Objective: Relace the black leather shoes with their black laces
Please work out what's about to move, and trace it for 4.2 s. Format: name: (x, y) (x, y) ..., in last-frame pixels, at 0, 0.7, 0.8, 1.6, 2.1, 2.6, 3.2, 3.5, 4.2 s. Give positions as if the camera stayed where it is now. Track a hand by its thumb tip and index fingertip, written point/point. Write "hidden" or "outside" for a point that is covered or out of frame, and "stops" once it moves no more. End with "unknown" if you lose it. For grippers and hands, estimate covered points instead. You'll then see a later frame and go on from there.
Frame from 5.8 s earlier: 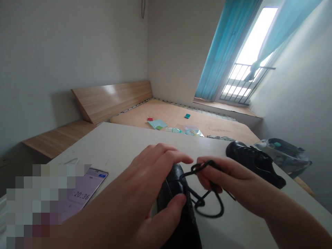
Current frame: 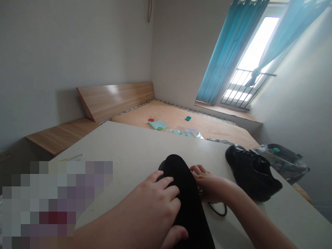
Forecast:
black shoelace: hidden (203, 185) (201, 184) (206, 197) (209, 198) (214, 221) (213, 209) (217, 206) (209, 157)
left hand: (187, 237)/(182, 214) (186, 220)/(182, 206) (184, 221)/(181, 207) (185, 227)/(182, 211) (183, 229)/(182, 209) (185, 227)/(181, 210) (181, 228)/(180, 208) (181, 227)/(181, 206) (183, 228)/(182, 210)

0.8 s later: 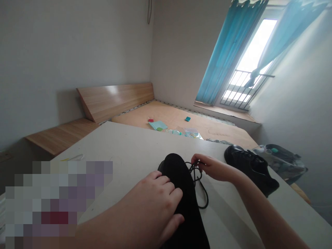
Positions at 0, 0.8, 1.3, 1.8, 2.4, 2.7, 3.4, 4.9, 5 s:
black shoelace: (200, 183) (204, 196) (207, 196) (212, 219) (211, 207) (215, 205) (205, 155) (190, 188) (190, 187)
left hand: (182, 218)/(179, 205) (183, 223)/(180, 208) (181, 226)/(180, 207) (183, 223)/(180, 208) (179, 225)/(178, 206) (179, 224)/(179, 204) (180, 225)/(180, 207) (179, 222)/(174, 205) (178, 222)/(174, 205)
right hand: (191, 164)/(190, 163) (207, 214)/(185, 168) (191, 174)/(191, 172) (206, 225)/(181, 182) (227, 231)/(196, 186) (218, 202)/(203, 196) (203, 139)/(209, 128) (200, 191)/(206, 200) (201, 178)/(203, 188)

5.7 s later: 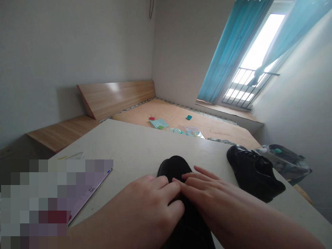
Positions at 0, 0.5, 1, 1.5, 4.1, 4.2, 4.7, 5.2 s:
black leather shoe: (184, 221) (177, 218) (164, 183) (128, 138) (125, 138) stops
black leather shoe: (255, 173) (255, 173) (255, 173) (255, 173) (166, 206) (165, 207) (175, 199) (187, 192)
black shoelace: (193, 218) (191, 196) (166, 159) (127, 124) (124, 122) stops
black shoelace: (251, 156) (251, 156) (251, 156) (251, 156) (251, 156) (174, 188) (191, 209) (181, 192)
black insole: (188, 206) (188, 204) (170, 164) (133, 129) (130, 126) stops
left hand: (169, 209)/(178, 211) (154, 204)/(168, 207) (142, 159)/(148, 162) (146, 175)/(152, 154) (165, 200)/(169, 185) (164, 200)/(167, 188) (166, 201)/(168, 196) (185, 198)/(182, 199)
right hand: (197, 196)/(172, 188) (208, 174)/(200, 148) (170, 206)/(188, 170) (144, 150)/(147, 140) (182, 220)/(175, 223) (179, 210)/(175, 216) (201, 216)/(204, 230) (187, 196)/(181, 189)

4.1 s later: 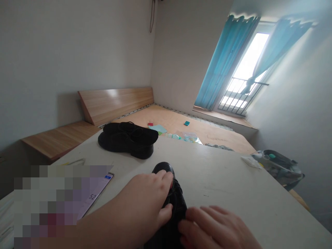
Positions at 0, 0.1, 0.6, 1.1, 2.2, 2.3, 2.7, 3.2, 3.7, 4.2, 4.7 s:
black leather shoe: (174, 204) (173, 204) (180, 199) (189, 191) (182, 203) (182, 208) (178, 207) (177, 205) (191, 206) (201, 211) (208, 187)
black shoelace: (176, 190) (175, 194) (195, 209) (186, 194) (179, 186) (178, 192) (185, 192) (181, 186) (199, 181) (200, 189) (217, 213)
left hand: (169, 204)/(171, 190) (167, 203)/(170, 193) (169, 205)/(171, 200) (187, 200)/(185, 201) (177, 195)/(173, 202) (184, 192)/(174, 202) (188, 171)/(173, 208) (171, 186)/(169, 184) (184, 217)/(179, 184) (190, 216)/(187, 190) (208, 215)/(207, 186)
right hand: (185, 222)/(178, 225) (182, 213)/(179, 218) (203, 213)/(206, 226) (189, 199)/(183, 192) (183, 186)/(181, 191) (182, 187)/(180, 191) (177, 189)/(176, 193) (180, 172)/(190, 193) (199, 171)/(200, 184) (197, 175)/(201, 184) (229, 222)/(232, 246)

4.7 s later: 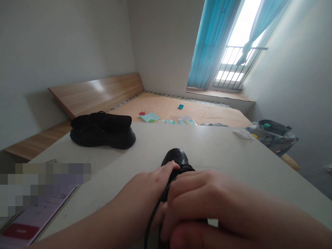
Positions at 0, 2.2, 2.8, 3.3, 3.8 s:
black leather shoe: (176, 169) (172, 199) stops
black shoelace: (157, 207) (181, 181) (189, 153) (192, 143) (187, 134)
left hand: (178, 198)/(182, 167) (177, 165)/(179, 176) (159, 167)/(163, 167) (147, 156)/(141, 165) (148, 137)/(139, 149)
right hand: (169, 219)/outside (184, 201)/(178, 198) (196, 158)/(206, 167) (211, 133)/(208, 141) unknown

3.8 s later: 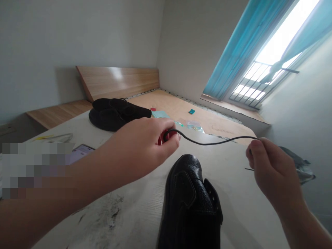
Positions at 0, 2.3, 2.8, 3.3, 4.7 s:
black leather shoe: (190, 206) (198, 187) (199, 188) (196, 195) (207, 223)
black shoelace: (213, 143) (214, 183) stops
left hand: (180, 137)/(167, 146) outside/(212, 196) outside/(208, 193) outside/(207, 191) (192, 238)/(200, 220)

